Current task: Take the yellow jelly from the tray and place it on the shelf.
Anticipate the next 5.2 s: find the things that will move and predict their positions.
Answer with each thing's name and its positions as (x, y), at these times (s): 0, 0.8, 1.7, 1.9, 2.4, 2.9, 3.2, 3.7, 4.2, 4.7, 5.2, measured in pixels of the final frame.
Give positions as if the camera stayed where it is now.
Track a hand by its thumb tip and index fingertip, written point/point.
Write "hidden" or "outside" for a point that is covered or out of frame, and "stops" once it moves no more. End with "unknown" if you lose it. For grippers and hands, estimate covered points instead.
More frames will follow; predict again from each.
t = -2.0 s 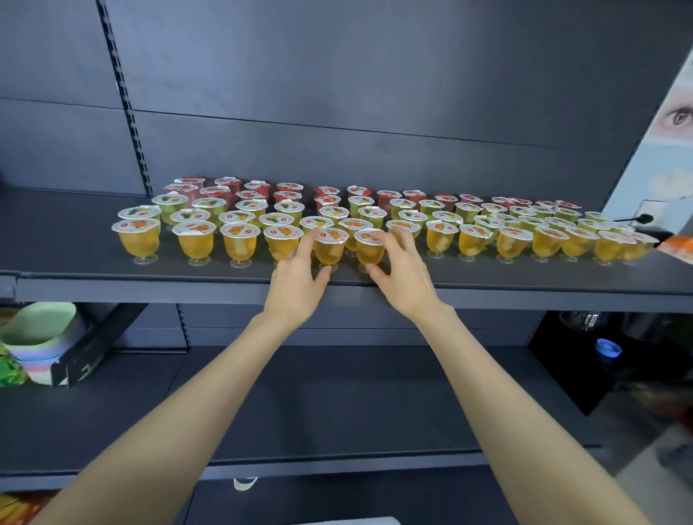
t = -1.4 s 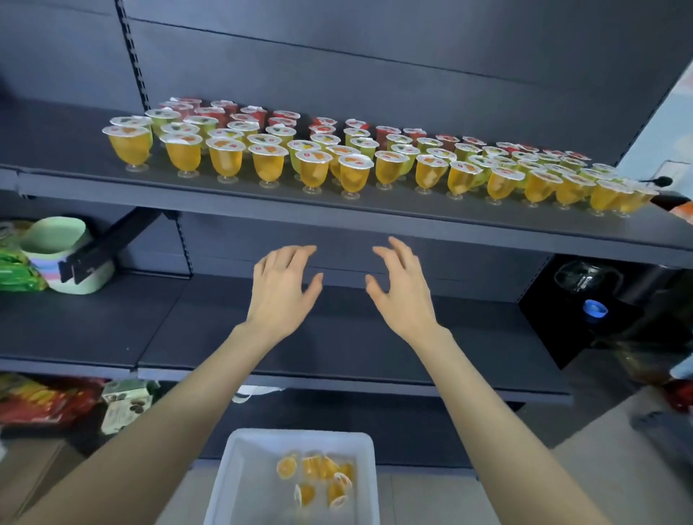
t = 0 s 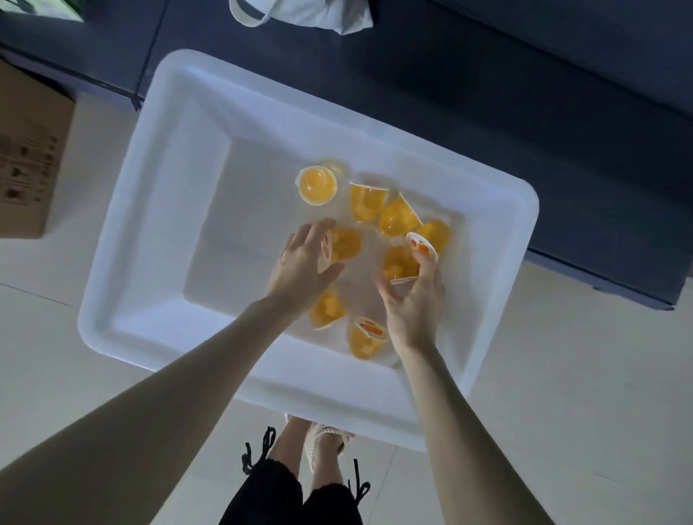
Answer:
yellow jelly cup: (342, 244) (325, 362) hidden hidden hidden hidden hidden hidden hidden hidden hidden
yellow jelly cup: (401, 263) (425, 352) hidden hidden hidden hidden hidden hidden hidden hidden hidden
left hand: (341, 261)/(332, 222) (330, 347)/(294, 311) unknown
right hand: (376, 268)/(413, 242) (398, 381)/(436, 348) unknown

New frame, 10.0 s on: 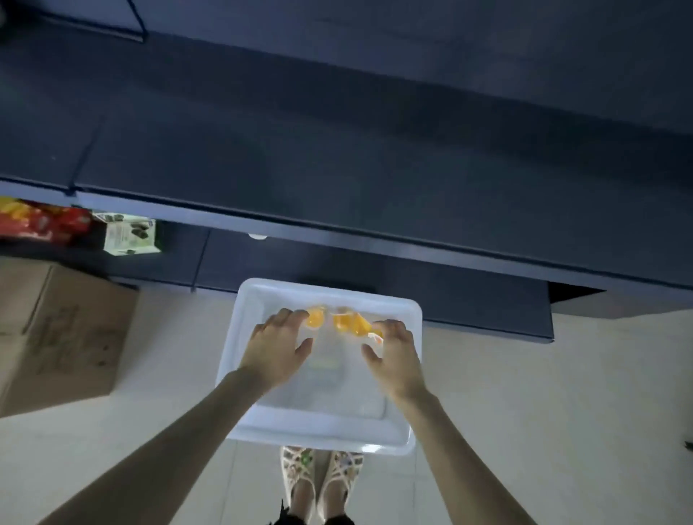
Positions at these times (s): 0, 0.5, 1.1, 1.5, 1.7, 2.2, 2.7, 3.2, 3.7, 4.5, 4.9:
yellow jelly cup: (314, 317) (314, 317) (311, 335) (318, 365) (337, 373) outside hidden hidden hidden hidden hidden
yellow jelly cup: (343, 320) (343, 320) (340, 337) (360, 359) (389, 363) outside hidden hidden hidden hidden hidden
left hand: (310, 332)/(306, 307) (316, 333)/(308, 310) (316, 341)/(305, 328) (327, 378)/(318, 346) (349, 386)/(339, 365) outside unknown
right hand: (365, 342)/(372, 321) (336, 331)/(347, 311) (332, 340)/(342, 326) (345, 365)/(361, 348) (371, 375)/(389, 354) outside unknown

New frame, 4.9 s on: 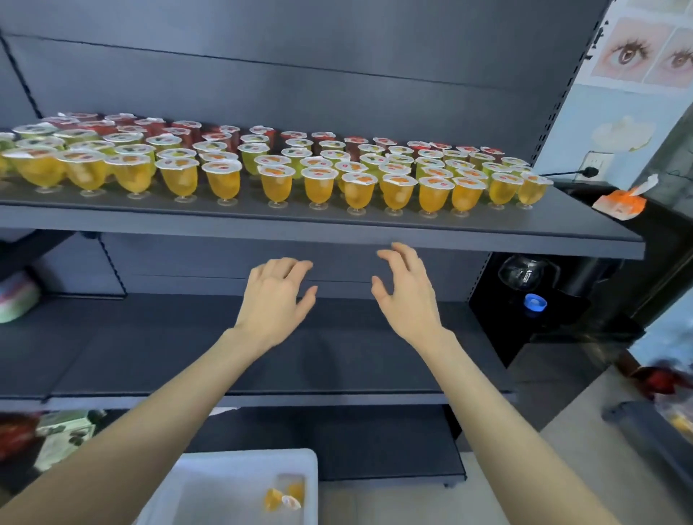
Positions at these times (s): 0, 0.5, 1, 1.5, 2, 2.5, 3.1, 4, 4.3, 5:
yellow jelly cup: (273, 499) (273, 499) (273, 499) (267, 498) outside (252, 520) (402, 463) (511, 214) (502, 202) (492, 200)
yellow jelly cup: (293, 496) (293, 496) (293, 496) (286, 500) outside (281, 514) (446, 448) (563, 213) (537, 203) (527, 202)
left hand: (309, 290)/(306, 268) (223, 444)/(223, 424) (247, 512)/(244, 497) (268, 500)/(268, 483) outside/(242, 519) outside/(248, 508) (425, 483)/(404, 454) (540, 223)/(528, 192) (526, 208)/(514, 180) (518, 210)/(510, 188)
right hand: (376, 273)/(380, 248) (273, 431)/(280, 411) (276, 512)/(284, 487) (278, 502)/(287, 485) (263, 523)/(271, 509) (273, 516)/(281, 497) (450, 452)/(441, 445) (573, 213)/(572, 201) (541, 204)/(556, 180) (537, 206)/(541, 187)

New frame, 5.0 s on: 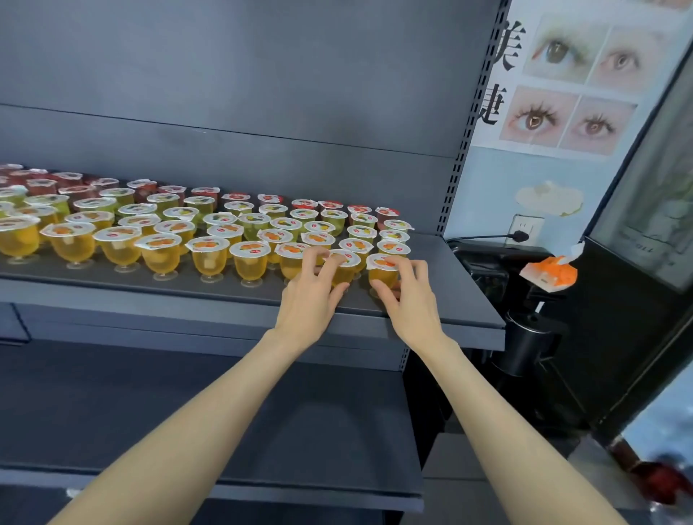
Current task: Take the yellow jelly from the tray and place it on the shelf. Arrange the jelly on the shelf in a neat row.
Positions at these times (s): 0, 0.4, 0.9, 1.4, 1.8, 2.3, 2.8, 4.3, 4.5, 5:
red jelly cup: hidden hidden hidden hidden hidden (14, 174) (14, 174) (5, 170) (4, 170) outside
left hand: (346, 282)/(340, 257) (325, 276)/(325, 247) (123, 266)/(145, 237) outside outside outside outside outside outside outside
right hand: (374, 279)/(385, 256) (373, 285)/(390, 254) (227, 278)/(245, 253) outside outside outside outside/(5, 154) outside/(1, 163) outside/(1, 163) outside

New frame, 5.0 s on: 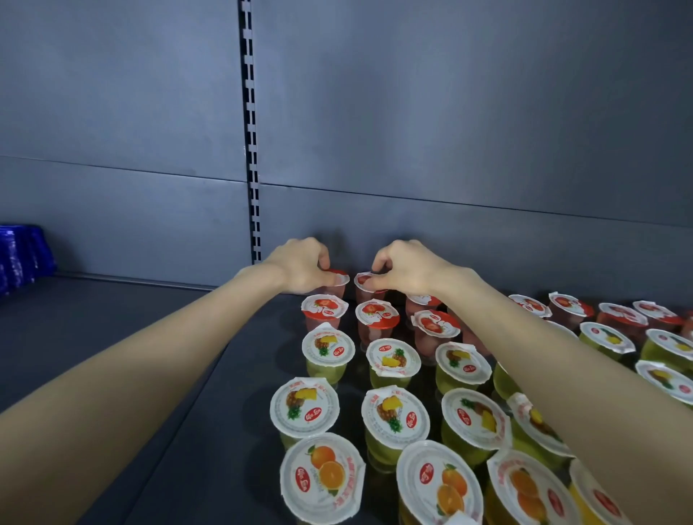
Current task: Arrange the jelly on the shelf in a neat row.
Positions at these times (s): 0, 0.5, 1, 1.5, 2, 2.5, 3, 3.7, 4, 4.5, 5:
green jelly cup: (392, 365) (392, 365) (392, 365) (392, 365) (392, 365) (392, 365) (388, 362) (376, 349) stops
left hand: (348, 276)/(328, 268) (349, 311)/(331, 298) (348, 305)/(329, 288) (346, 308)/(325, 299) (347, 307)/(325, 294) (350, 307)/(338, 289) (350, 364)/(343, 338) (337, 343)/(337, 326) (340, 342)/(338, 327) (343, 346)/(338, 333) (346, 339)/(336, 327)
right hand: (360, 281)/(371, 274) (353, 316)/(365, 304) (354, 311)/(360, 299) (357, 311)/(363, 302) (357, 315)/(362, 305) (370, 317)/(370, 290) (371, 369)/(373, 352) (368, 350)/(362, 332) (367, 346)/(361, 328) (366, 348)/(363, 334) (366, 352)/(366, 332)

